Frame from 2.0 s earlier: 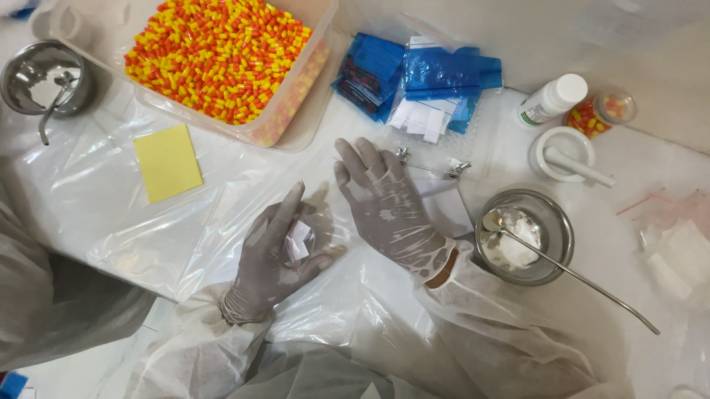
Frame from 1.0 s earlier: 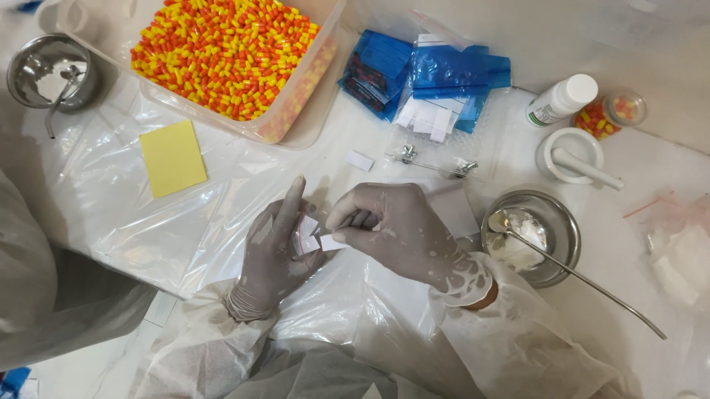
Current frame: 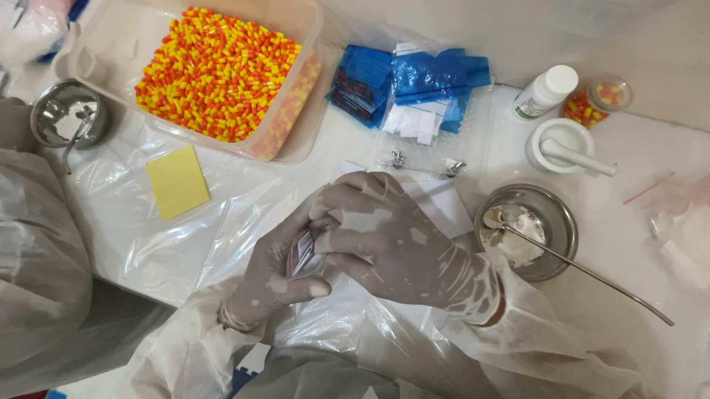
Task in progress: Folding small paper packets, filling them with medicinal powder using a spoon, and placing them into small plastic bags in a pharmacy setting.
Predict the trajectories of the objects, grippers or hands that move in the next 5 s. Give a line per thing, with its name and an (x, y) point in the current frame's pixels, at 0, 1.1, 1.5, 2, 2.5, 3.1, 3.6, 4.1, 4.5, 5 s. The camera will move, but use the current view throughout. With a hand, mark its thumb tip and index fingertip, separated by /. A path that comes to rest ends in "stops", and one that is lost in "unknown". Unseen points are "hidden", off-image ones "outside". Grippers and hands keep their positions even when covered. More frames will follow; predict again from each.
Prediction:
clear zip bag of paper packets: (306, 250) (463, 160) (482, 166) (491, 162) (481, 175) (482, 165) (470, 148) (450, 145) (453, 139) (448, 153)
left hand: (325, 287)/(349, 192) (438, 181)/(481, 191) (451, 191)/(505, 164) (471, 151)/(494, 157) (455, 158)/(499, 162) (468, 157)/(490, 133) (458, 141)/(471, 121) (463, 144)/(460, 134) (454, 136)/(448, 133) (460, 154)/(457, 147)
right hand: (321, 246)/(324, 252) (509, 158)/(503, 153) (539, 149)/(535, 155) (537, 137)/(533, 149) (516, 169)/(512, 176) (521, 140)/(525, 131) (524, 129)/(516, 120) (482, 143)/(477, 140) (485, 141)/(490, 141) (482, 140)/(481, 156)

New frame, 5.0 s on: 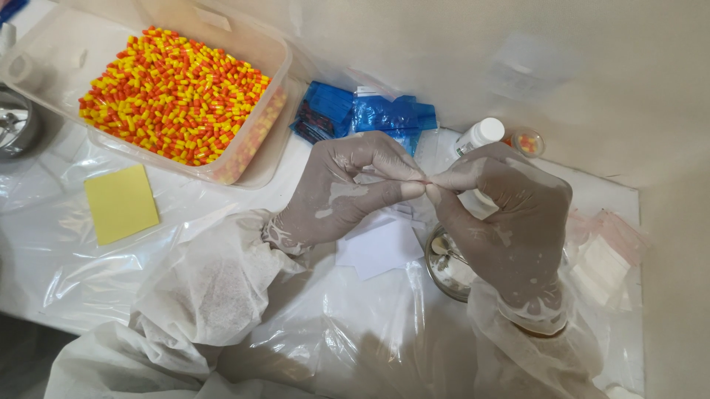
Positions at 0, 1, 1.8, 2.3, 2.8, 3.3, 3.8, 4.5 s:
clear zip bag of paper packets: (408, 186) (412, 204) (406, 221) (385, 138) (378, 136) (376, 133) (377, 133) (387, 128)
bunch of blue plastic bags: (394, 115) (394, 115) (394, 115) (394, 115) (394, 115) (394, 115) (394, 115) (397, 91)
stack of filled clear bags: (389, 151) (389, 151) (389, 151) (389, 151) (389, 151) (389, 151) (389, 151) (399, 133)
left hand: (418, 188)/(416, 182) (374, 154)/(411, 162) (413, 200)/(409, 198) (367, 128)/(365, 124) (366, 140)/(363, 122) (358, 165)/(348, 149) (358, 162)/(351, 140) (361, 148)/(360, 139)
right hand: (435, 177)/(435, 190) (469, 189)/(480, 179) (465, 191)/(460, 165) (556, 156)/(552, 113) (566, 156)/(562, 114) (551, 152)/(538, 118) (439, 152)/(436, 140) (415, 131)/(417, 96)

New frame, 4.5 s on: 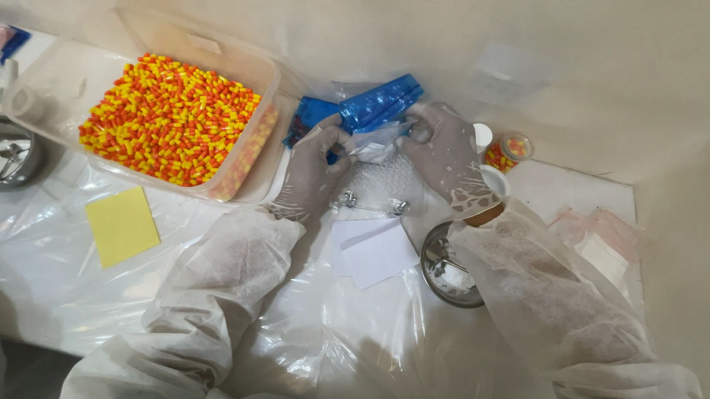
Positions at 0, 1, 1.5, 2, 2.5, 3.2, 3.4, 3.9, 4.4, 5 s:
clear zip bag of paper packets: (375, 140) (389, 124) (380, 124) (379, 126) (372, 120) (377, 125) (377, 123) (379, 127) stops
bunch of blue plastic bags: (382, 104) (391, 103) (382, 109) (384, 107) (366, 75) (386, 86) stops
stack of filled clear bags: (375, 149) (386, 138) (379, 139) (384, 139) (377, 136) (379, 136) (376, 138) (377, 142) (373, 151) (373, 151)
left hand: (351, 160)/(350, 151) (365, 139)/(364, 132) (359, 138)/(357, 133) (375, 141)/(370, 135) (360, 133)/(356, 127) (359, 127)/(346, 80) (355, 127)/(327, 78) (363, 124)/(349, 105) (335, 95)/(342, 89) (358, 242)/(359, 231)
right hand: (402, 141)/(402, 107) (412, 121)/(418, 115) (401, 104)/(398, 117) (401, 91)/(400, 110) (410, 98)/(395, 90) (387, 124)/(402, 131) (385, 119)/(409, 136) (383, 148)/(413, 156) (448, 285)/(438, 272) (457, 299)/(456, 290)

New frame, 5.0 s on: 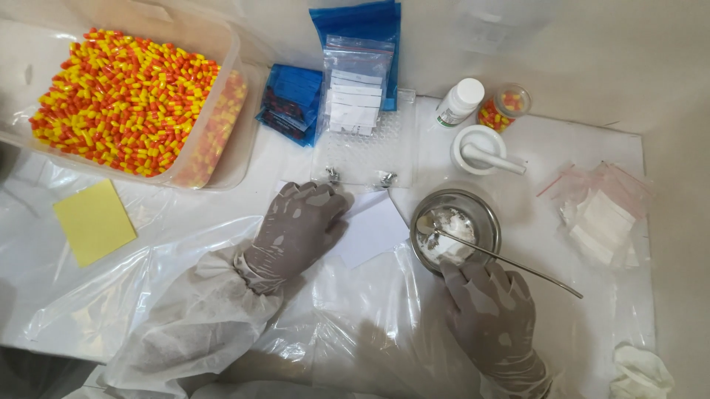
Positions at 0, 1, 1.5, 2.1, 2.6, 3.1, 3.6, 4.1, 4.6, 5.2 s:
left hand: (342, 221)/(343, 209) (350, 242)/(348, 228) (347, 261)/(357, 238) (347, 260)/(360, 235) (345, 258)/(361, 234) (346, 259)/(360, 233) (345, 254)/(360, 233) (346, 253)/(358, 235) stops
right hand: (449, 274)/(447, 264) (366, 266)/(366, 240) (355, 267)/(362, 238) (364, 258)/(367, 234) (358, 261)/(366, 233) (359, 256)/(366, 232) (353, 258)/(364, 232) (359, 255)/(366, 231) stops

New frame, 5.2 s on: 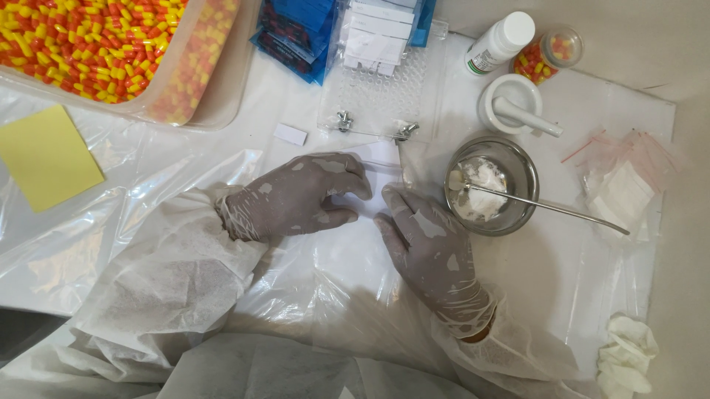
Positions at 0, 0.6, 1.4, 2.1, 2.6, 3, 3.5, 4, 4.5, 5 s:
creased white paper sheet: (375, 194) (375, 194) (374, 196) (375, 195) (375, 195) (375, 196) (375, 196) (376, 192) (369, 190) (403, 263)
left hand: (357, 213)/(369, 195) (357, 211)/(370, 195) (359, 210)/(369, 195) (358, 208)/(369, 194) (357, 212)/(367, 196) (355, 220)/(367, 197) (359, 206)/(368, 195) (361, 202)/(369, 195) (374, 203)/(367, 159) (377, 226)/(378, 206)
right hand: (377, 214)/(384, 187) (375, 216)/(383, 188) (376, 214)/(382, 187) (378, 213)/(382, 187) (378, 212)/(382, 187) (379, 212)/(381, 188) (376, 217)/(384, 189) (390, 208)/(387, 197) (404, 206)/(399, 208) (430, 291)/(435, 286)

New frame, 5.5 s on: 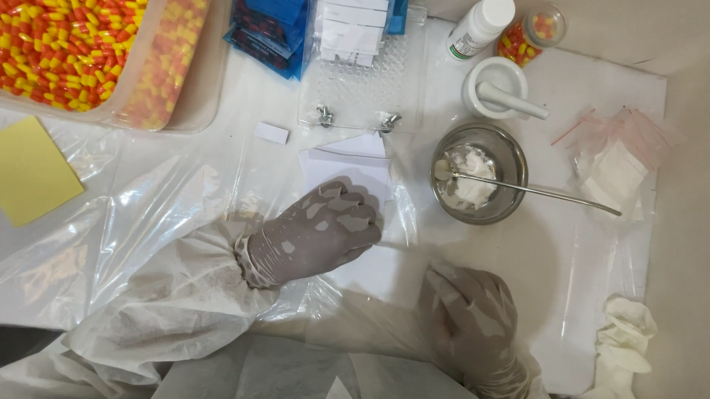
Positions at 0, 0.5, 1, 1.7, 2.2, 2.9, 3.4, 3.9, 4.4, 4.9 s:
creased white paper sheet: (386, 272) (407, 269) (394, 267) (391, 271) (387, 254) (395, 252) stops
long metal spoon: (529, 188) (529, 188) (529, 188) (529, 188) (529, 188) (529, 188) (535, 188) (546, 198) stops
left hand: (363, 225)/(371, 225) (380, 262)/(401, 240) (376, 234)/(380, 229) (359, 220)/(366, 216) (339, 219)/(354, 211) (344, 210)/(344, 204) (330, 203)/(342, 205) (325, 206)/(360, 214) (329, 204)/(355, 206) (343, 208)/(342, 201)
right hand: (450, 292)/(434, 275) (438, 269)/(430, 261) (448, 264)/(442, 242) (434, 261)/(436, 245) (405, 313)/(396, 292) (495, 280)/(489, 274) (558, 191)/(546, 184) (573, 189)/(546, 195) (575, 192)/(550, 196) (582, 193)/(557, 198)

